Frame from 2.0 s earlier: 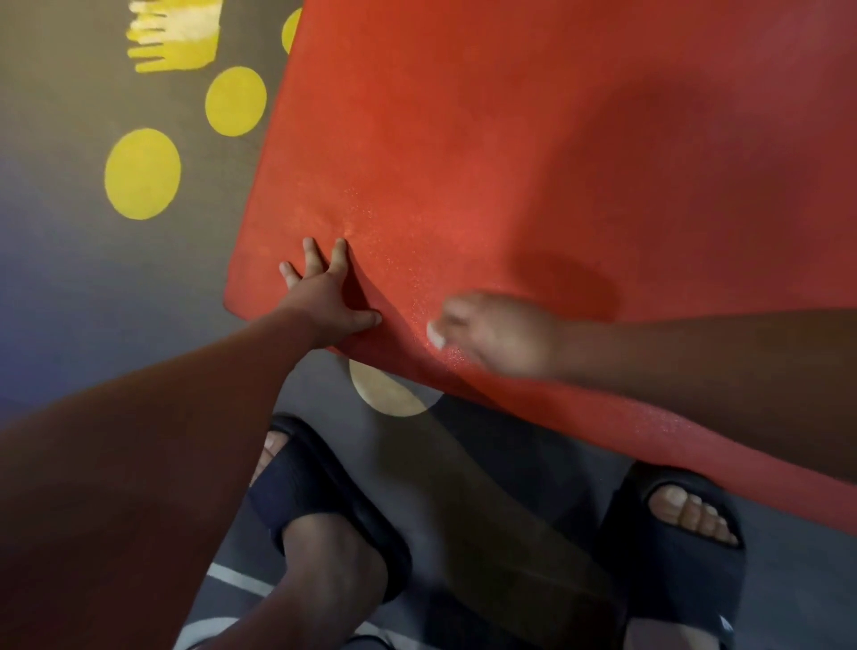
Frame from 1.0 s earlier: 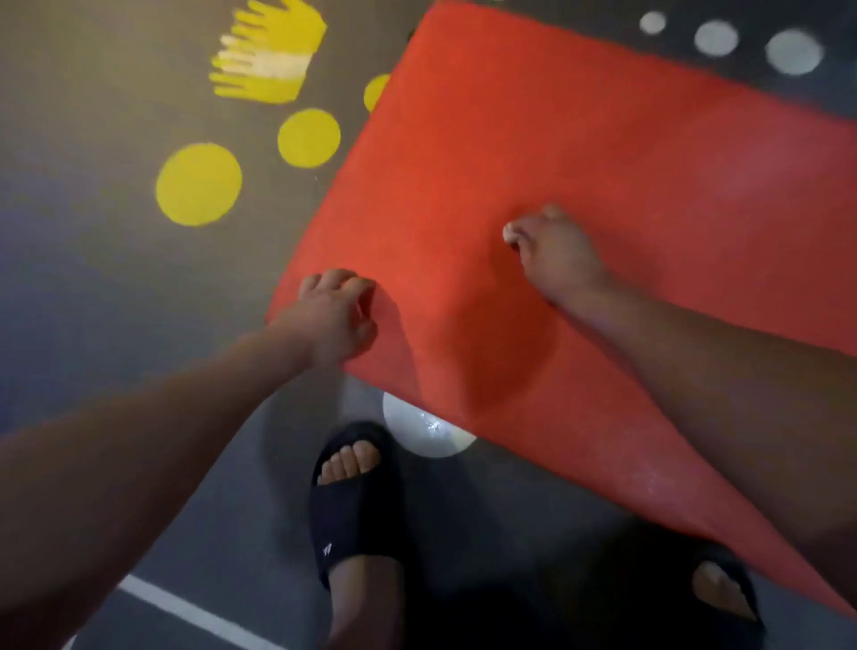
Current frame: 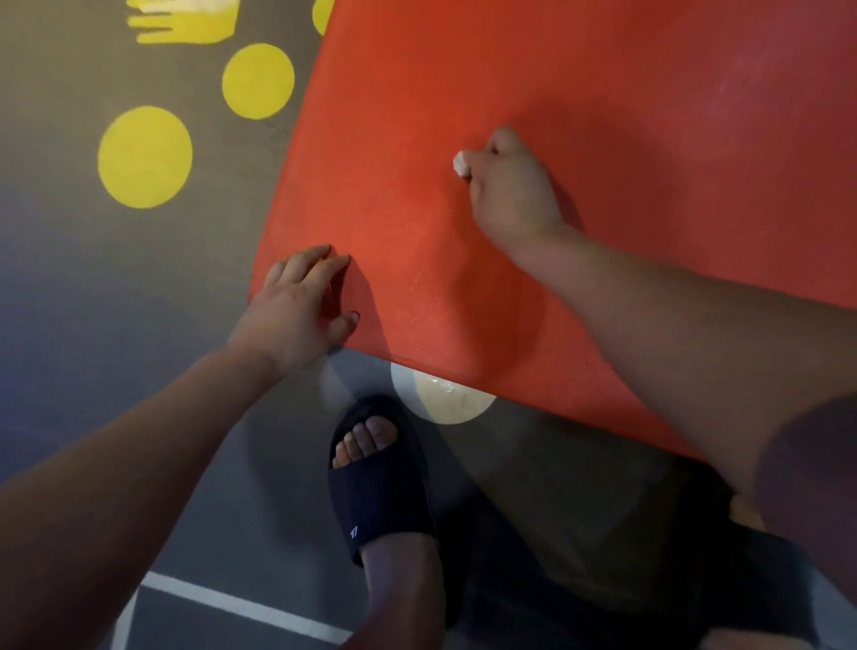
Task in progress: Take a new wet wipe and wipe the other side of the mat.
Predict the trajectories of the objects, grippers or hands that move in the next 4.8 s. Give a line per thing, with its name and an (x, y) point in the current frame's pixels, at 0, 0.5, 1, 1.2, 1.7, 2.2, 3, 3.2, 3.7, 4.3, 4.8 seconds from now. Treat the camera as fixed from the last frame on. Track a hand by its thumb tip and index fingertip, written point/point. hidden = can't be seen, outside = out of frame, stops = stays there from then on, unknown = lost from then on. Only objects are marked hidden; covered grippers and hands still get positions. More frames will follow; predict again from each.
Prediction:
crumpled white wet wipe: (462, 165) (428, 161) (385, 191) (372, 288) (396, 361) (435, 375) (402, 290) (422, 159) (383, 149) (308, 244) (296, 226)
left hand: (352, 321)/(339, 259) (347, 321)/(336, 265) (345, 324)/(323, 270) (340, 324)/(311, 274) (322, 336)/(322, 291) (346, 351)/(335, 297) (309, 313)/(300, 284) (294, 308)/(284, 281) (294, 293)/(279, 266) (283, 279)/(271, 259) (284, 272)/(270, 260)
right hand: (481, 179)/(465, 175) (450, 181)/(432, 176) (405, 207)/(387, 209) (390, 286)/(385, 288) (425, 367)/(399, 362) (449, 383)/(432, 364) (416, 297)/(408, 289) (444, 177)/(426, 171) (407, 166)/(393, 165) (325, 246)/(329, 253) (308, 229)/(317, 237)

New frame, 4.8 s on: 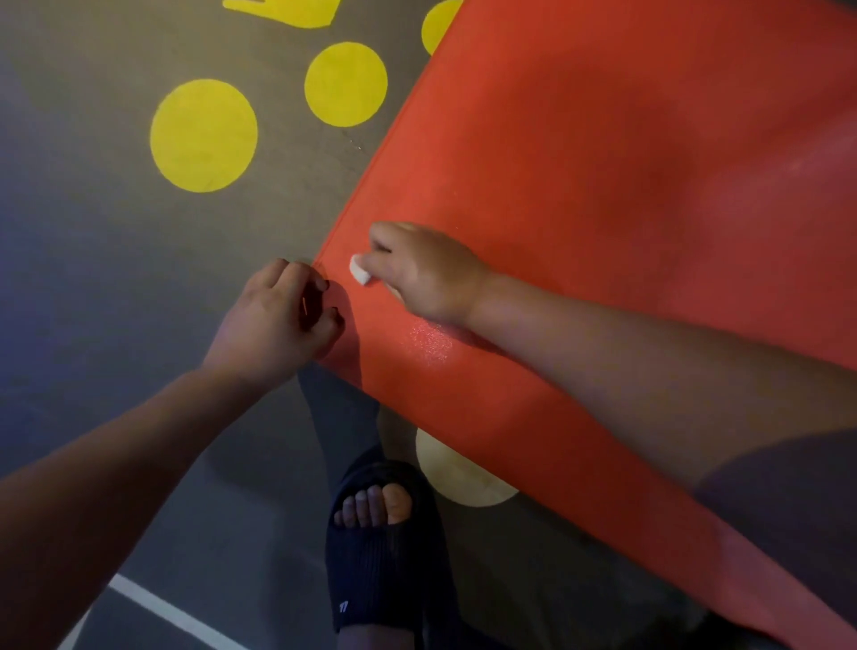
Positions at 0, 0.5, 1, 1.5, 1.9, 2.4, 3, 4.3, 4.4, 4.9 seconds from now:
crumpled white wet wipe: (360, 269) (344, 236) (289, 337) (296, 332) (368, 319) (407, 315) (380, 411) (711, 173) (747, 156) (739, 139)
left hand: (334, 315)/(320, 293) (320, 317)/(290, 306) (219, 320)/(234, 308) (233, 345)/(252, 329) (274, 370)/(304, 336) (299, 392)/(317, 346) (290, 376)/(316, 343) (522, 246)/(492, 154) (522, 247)/(492, 153) (531, 250)/(489, 153)
right hand: (373, 280)/(378, 283) (350, 233)/(355, 237) (295, 346)/(307, 353) (306, 329)/(323, 336) (386, 330)/(381, 328) (433, 331)/(414, 325) (391, 419)/(391, 413) (722, 197)/(714, 184) (762, 175)/(761, 171) (758, 159)/(749, 144)

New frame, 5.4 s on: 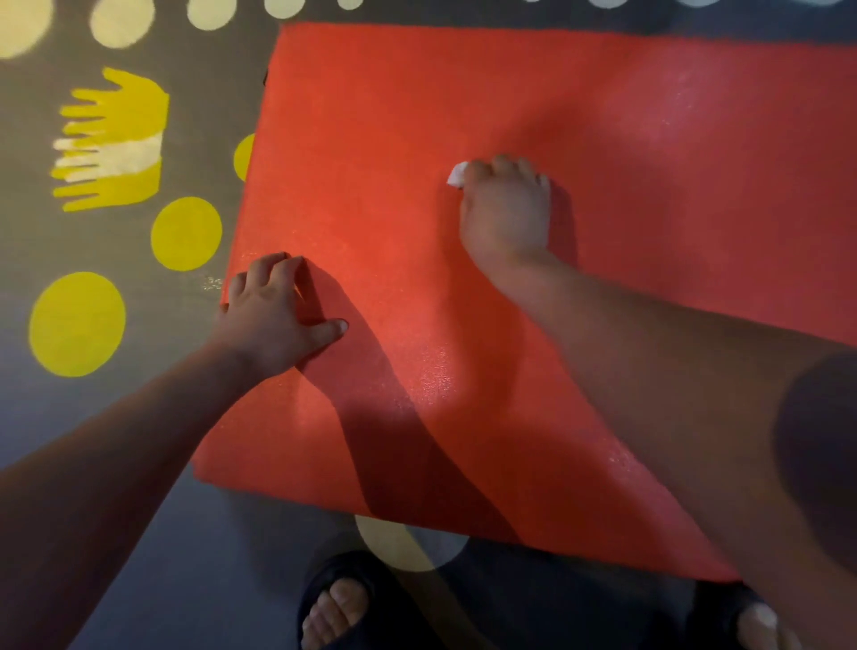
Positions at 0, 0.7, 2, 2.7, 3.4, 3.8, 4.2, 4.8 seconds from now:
crumpled white wet wipe: (458, 174) (328, 259) (503, 198) (540, 96) (453, 137) (501, 39) (481, 25) (387, 93)
left hand: (346, 327)/(295, 257) (333, 335)/(282, 264) (395, 245)/(364, 214) (410, 218)/(385, 182) (405, 224)/(382, 186) stops
right hand: (476, 192)/(470, 183) (352, 269)/(340, 272) (503, 175)/(500, 180) (549, 110)/(542, 111) (475, 154)/(450, 146) (508, 49)/(509, 50) (488, 27)/(484, 35) (390, 107)/(409, 120)

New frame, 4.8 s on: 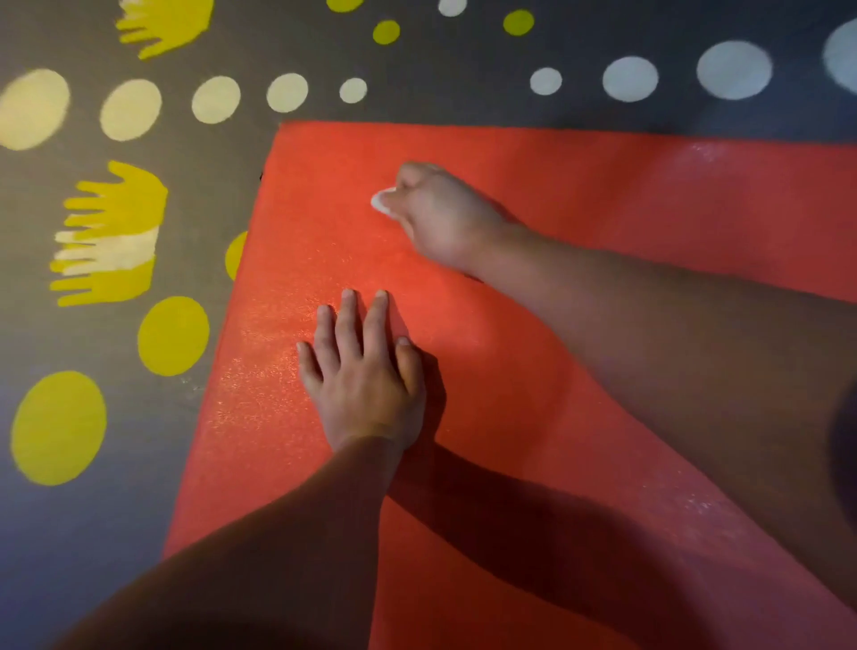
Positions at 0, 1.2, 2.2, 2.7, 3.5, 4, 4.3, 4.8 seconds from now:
crumpled white wet wipe: (383, 202) (403, 307) (325, 270) (299, 249) (255, 207) (228, 221) (252, 172) (243, 259)
left hand: (397, 342)/(373, 296) (399, 342)/(358, 303) (312, 357)/(275, 316) (313, 357)/(278, 316) (311, 357)/(278, 317) (313, 360)/(280, 319) (317, 362)/(285, 321) (259, 472)/(252, 434)
right hand: (386, 219)/(408, 227) (414, 319)/(398, 317) (340, 283)/(325, 278) (316, 261)/(301, 259) (270, 217)/(260, 218) (247, 218)/(238, 228) (260, 175)/(255, 178) (249, 265)/(244, 270)

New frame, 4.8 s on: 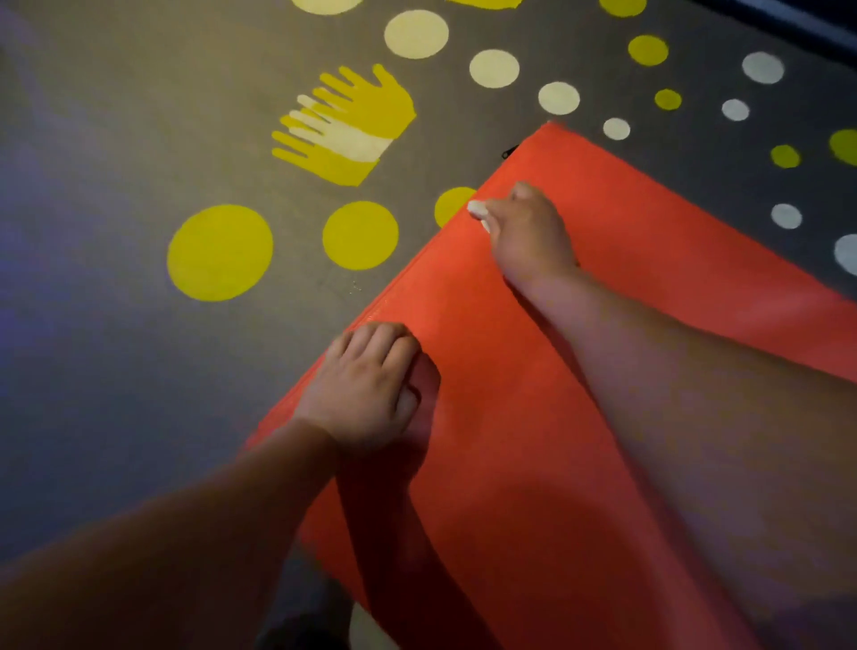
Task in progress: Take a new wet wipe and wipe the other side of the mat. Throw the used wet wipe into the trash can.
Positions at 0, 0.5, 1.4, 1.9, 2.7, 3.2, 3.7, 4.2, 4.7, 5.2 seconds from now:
crumpled white wet wipe: (479, 212) (462, 287) (532, 341) (544, 609) hidden hidden hidden hidden hidden hidden
left hand: (407, 392)/(404, 356) (327, 402)/(327, 390) (401, 409)/(395, 399) (476, 592)/(476, 557) unknown
right hand: (484, 220)/(470, 220) (476, 297)/(457, 284) (543, 353)/(532, 341) (540, 647)/(537, 615) unknown

